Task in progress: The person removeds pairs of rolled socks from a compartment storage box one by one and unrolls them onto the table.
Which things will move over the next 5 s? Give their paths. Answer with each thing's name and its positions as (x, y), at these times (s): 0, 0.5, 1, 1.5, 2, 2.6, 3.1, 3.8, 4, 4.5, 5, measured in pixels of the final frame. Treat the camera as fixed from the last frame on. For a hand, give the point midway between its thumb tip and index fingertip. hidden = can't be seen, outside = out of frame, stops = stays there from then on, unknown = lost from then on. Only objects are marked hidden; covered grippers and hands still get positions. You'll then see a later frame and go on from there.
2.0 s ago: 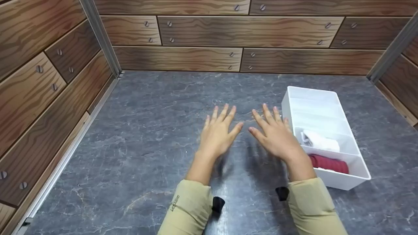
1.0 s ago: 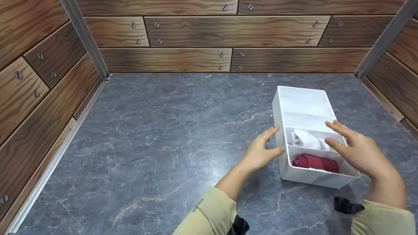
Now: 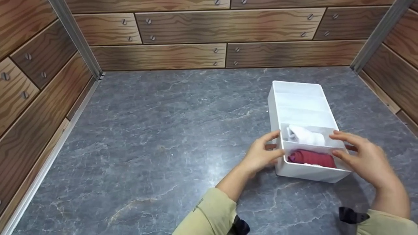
red sock with yellow cuff: (312, 158) (312, 158) (322, 159) (323, 160) (322, 159) (321, 159) (326, 153) (307, 141) (298, 139) (268, 137) (240, 144)
left hand: (287, 144) (294, 140) (313, 161) (311, 162) (313, 160) (307, 160) (315, 151) (296, 135) (287, 132) (267, 123) (247, 141)
right hand: (332, 147) (337, 148) (336, 148) (337, 147) (337, 146) (337, 145) (341, 137) (314, 143) (306, 142) (280, 137) (255, 140)

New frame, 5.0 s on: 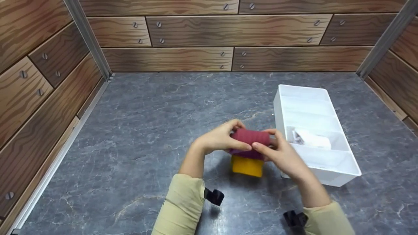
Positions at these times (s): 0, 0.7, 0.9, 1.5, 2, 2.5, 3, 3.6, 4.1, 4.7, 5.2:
red sock with yellow cuff: (249, 142) (243, 158) (241, 157) (241, 155) (239, 152) (240, 149) (241, 155) (242, 147) (241, 146) (241, 143) (242, 142)
left hand: (253, 142) (243, 148) (241, 148) (242, 148) (240, 137) (238, 128) (254, 150) (253, 139) (261, 137) (259, 129) (262, 125)
right hand: (261, 141) (254, 149) (254, 151) (251, 149) (248, 177) stops

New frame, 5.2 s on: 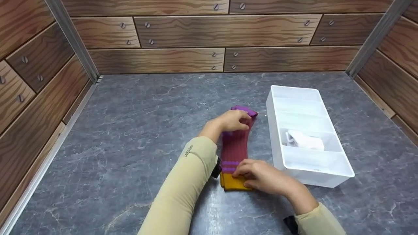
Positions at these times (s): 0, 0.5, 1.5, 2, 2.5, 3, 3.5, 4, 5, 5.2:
red sock with yellow cuff: (235, 145) (235, 145) (231, 144) (223, 144) (219, 145) (216, 145) (214, 145) (211, 146) (201, 156) (201, 159)
left hand: (255, 127) (259, 125) (244, 125) (223, 124) (210, 129) (204, 133) (197, 140) (194, 138) (180, 167) (180, 176)
right hand: (243, 182) (243, 183) (247, 185) (249, 178) (250, 174) (252, 170) (250, 166) (251, 160) (249, 149) (248, 146)

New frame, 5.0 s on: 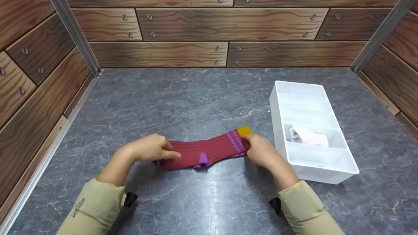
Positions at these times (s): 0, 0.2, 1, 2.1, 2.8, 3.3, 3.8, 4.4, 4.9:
red sock with yellow cuff: (204, 151) (203, 154) (215, 161) (224, 159) (226, 158) (233, 154) (230, 160) (229, 159) (233, 156)
left hand: (182, 161) (183, 171) (200, 201) (226, 192) (226, 179) (235, 173) (232, 125) (234, 118) (237, 116)
right hand: (253, 145) (251, 142) (246, 134) (243, 125) (247, 136) (249, 132) (247, 143) (248, 157) (254, 154)

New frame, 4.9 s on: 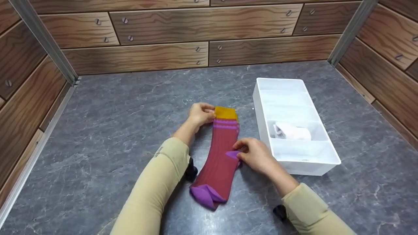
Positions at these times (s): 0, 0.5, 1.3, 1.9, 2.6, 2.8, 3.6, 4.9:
red sock with yellow cuff: (220, 157) (223, 155) (222, 153) (219, 137) (197, 148) (197, 150) (196, 156) (205, 147)
red sock with yellow cuff: hidden hidden hidden (225, 148) (225, 148) (225, 148) (222, 153) (231, 140)
left hand: (221, 116) (225, 116) (226, 115) (220, 106) (202, 114) (202, 114) (215, 130) (263, 132)
right hand: (241, 153) (243, 152) (227, 195) (219, 176) (187, 195) (186, 199) (230, 168) (287, 132)

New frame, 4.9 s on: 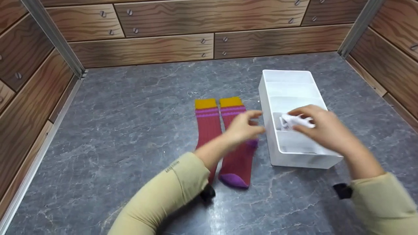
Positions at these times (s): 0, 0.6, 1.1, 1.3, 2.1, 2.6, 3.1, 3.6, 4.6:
rolled white socks: (296, 121) (295, 123) (294, 123) (294, 124) (292, 123) (292, 123) (296, 120) (291, 114) (243, 113)
left hand: (268, 125) (281, 134) (281, 134) (281, 133) (281, 133) (281, 133) (281, 133) (280, 126) (244, 119)
right hand: (293, 125) (305, 125) (303, 127) (303, 127) (302, 128) (304, 128) (307, 124) (304, 115) (260, 115)

